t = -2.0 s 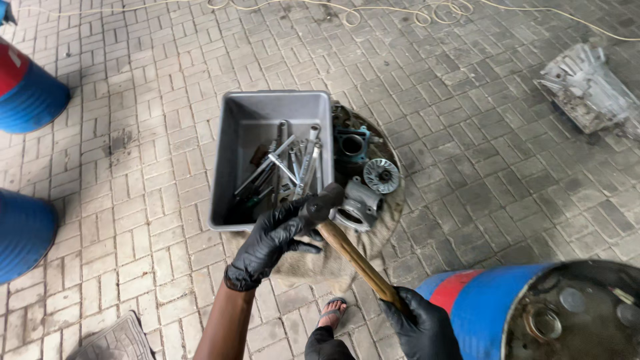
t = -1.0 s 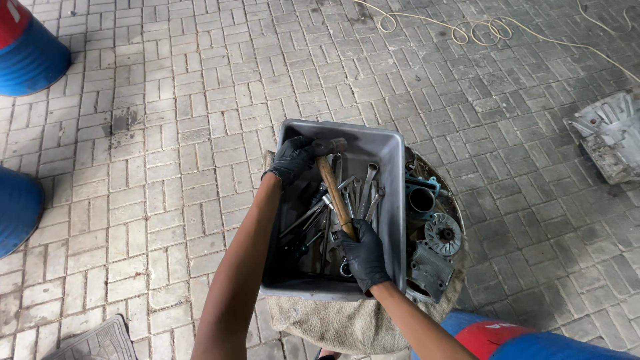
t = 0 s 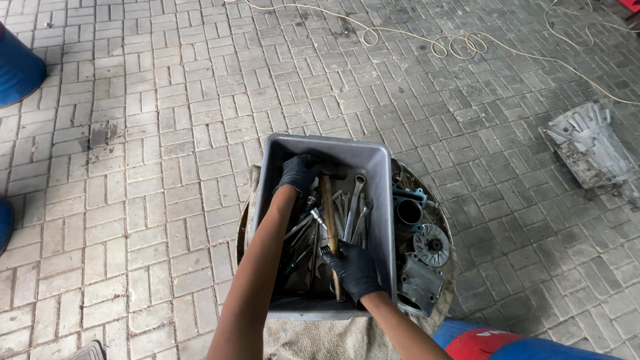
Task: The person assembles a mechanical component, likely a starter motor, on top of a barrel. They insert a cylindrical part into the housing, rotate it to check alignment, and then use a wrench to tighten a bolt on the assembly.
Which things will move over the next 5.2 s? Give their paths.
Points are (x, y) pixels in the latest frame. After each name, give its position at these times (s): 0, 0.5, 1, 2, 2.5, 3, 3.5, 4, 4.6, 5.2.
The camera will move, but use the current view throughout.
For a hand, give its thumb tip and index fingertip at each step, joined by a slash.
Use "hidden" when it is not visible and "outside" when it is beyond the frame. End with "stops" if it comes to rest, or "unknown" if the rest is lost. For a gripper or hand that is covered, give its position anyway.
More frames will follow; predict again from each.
wooden-handled hammer: (329, 215) (345, 226) hidden hidden hidden hidden hidden hidden hidden hidden
left hand: (321, 167)/(321, 161) (330, 188)/(326, 189) outside outside outside outside outside outside outside outside
right hand: (324, 255)/(327, 247) (378, 295)/(380, 293) outside outside outside outside outside outside outside outside

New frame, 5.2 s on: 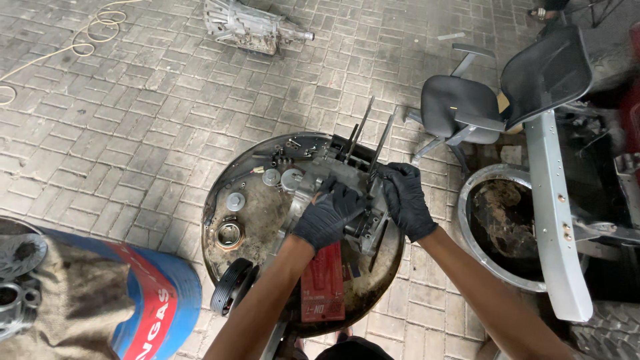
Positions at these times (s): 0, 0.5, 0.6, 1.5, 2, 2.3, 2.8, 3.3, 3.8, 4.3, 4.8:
grey engine crankcase with black starter motor: (318, 213) (307, 222) (309, 226) (300, 226) (297, 228) (298, 227) (299, 232) (304, 230) (310, 229) (304, 229) (303, 231)
left hand: (355, 223)/(364, 201) (353, 238)/(341, 215) (340, 240)/(329, 225) (339, 210)/(334, 202) (342, 212)/(340, 211) (346, 214)/(343, 208) (349, 220)/(341, 208) (314, 242)/(297, 218) (319, 226)/(296, 207) stops
right hand: (387, 181)/(377, 168) (345, 218)/(346, 184) (330, 237)/(330, 185) (318, 246)/(329, 200) (316, 244)/(330, 202) (310, 248)/(330, 203) (328, 239)/(346, 202) (337, 236)/(335, 196) (341, 230)/(331, 198) (337, 236)/(328, 201) (323, 242)/(318, 196)

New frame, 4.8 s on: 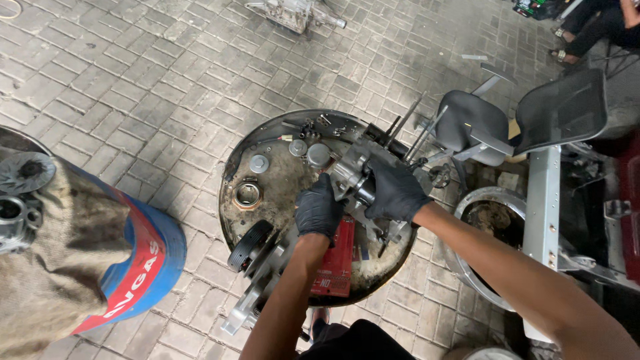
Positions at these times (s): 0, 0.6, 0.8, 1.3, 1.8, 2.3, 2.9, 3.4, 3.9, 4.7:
right hand: (360, 212)/(362, 167) (358, 217)/(359, 174) (361, 218)/(362, 177) (359, 217)/(366, 173) (356, 216)/(374, 174) (362, 215)/(376, 175) (368, 217)/(382, 183) (366, 220)/(383, 184) (365, 213)/(371, 168) (368, 216)/(368, 178)

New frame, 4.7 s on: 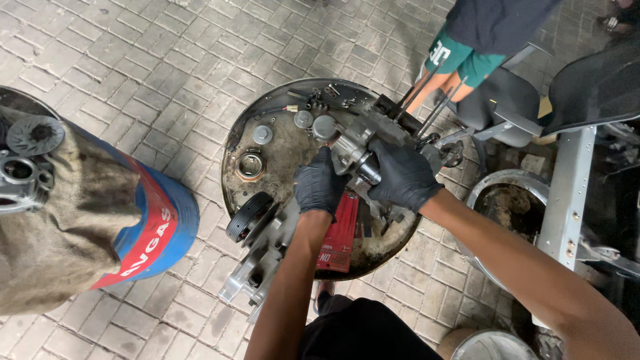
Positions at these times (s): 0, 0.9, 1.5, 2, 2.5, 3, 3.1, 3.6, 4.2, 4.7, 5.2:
grey engine crankcase with black starter motor: (335, 175) (337, 174) (338, 174) (338, 174) (338, 179) (335, 181) (336, 179) (341, 182) (341, 180) (346, 183) (352, 179)
left hand: (348, 174)/(330, 156) (347, 175)/(331, 159) (348, 172)/(331, 155) (349, 173)/(332, 153) (348, 167)/(333, 157) (350, 176)/(330, 153) (352, 177)/(331, 152) (354, 177)/(332, 160) (355, 178)/(333, 163) (356, 181)/(341, 137) (411, 162)/(403, 145)
right hand: (369, 192)/(372, 152) (366, 187)/(374, 150) (369, 188)/(374, 146) (377, 194)/(386, 138) (375, 192)/(385, 148) (370, 195)/(383, 147) (369, 193)/(382, 147) (362, 192)/(377, 145) (367, 193)/(382, 160) (428, 159)/(438, 147) (425, 145)/(431, 151)

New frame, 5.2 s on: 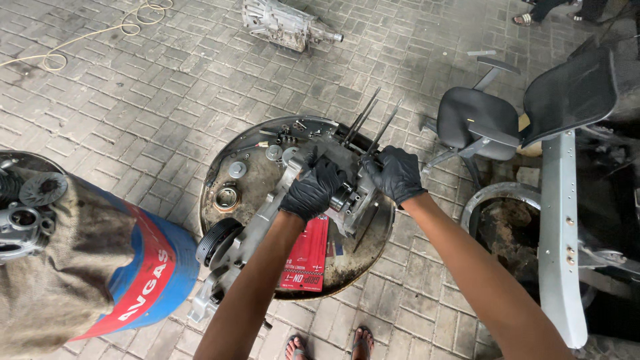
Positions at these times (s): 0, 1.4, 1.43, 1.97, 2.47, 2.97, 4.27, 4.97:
grey engine crankcase with black starter motor: (303, 198) (308, 193) (307, 194) (307, 195) (309, 192) stops
left hand: (349, 176)/(342, 162) (330, 171)/(340, 169) (331, 171)/(342, 170) (319, 160)/(337, 168) (354, 195)/(348, 184) (329, 154)/(345, 160) (356, 192)/(353, 183) (350, 192)/(348, 181)

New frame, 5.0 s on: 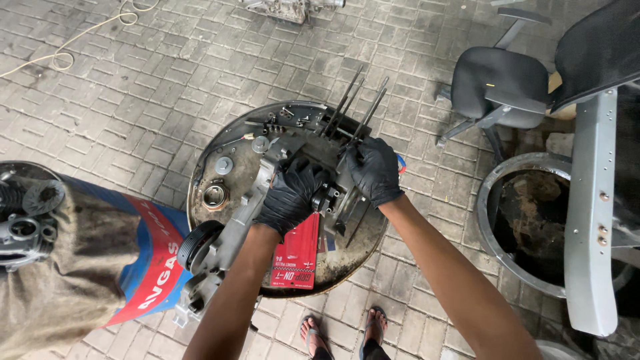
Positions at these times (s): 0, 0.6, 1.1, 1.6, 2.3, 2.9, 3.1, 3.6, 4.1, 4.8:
grey engine crankcase with black starter motor: (286, 193) (283, 195) (276, 200) (273, 204) (272, 203) (269, 204) (268, 205) (260, 206) (257, 210) (262, 206)
left hand: (329, 190)/(325, 179) (321, 186)/(318, 177) (303, 224)/(291, 201) (278, 200)/(290, 194) (284, 195)/(288, 198) (279, 198)/(280, 200) (285, 203)/(282, 204) (280, 194)/(287, 192) (280, 199)/(279, 198) (287, 194)/(288, 198)
right hand: (350, 149)/(357, 161) (348, 150)/(355, 162) (350, 151)/(357, 162) (350, 148)/(359, 162) (348, 149)/(359, 161) (350, 147)/(360, 159) (352, 148)/(362, 160) (290, 199)/(295, 161) (284, 220)/(287, 162) (286, 220)/(288, 164)

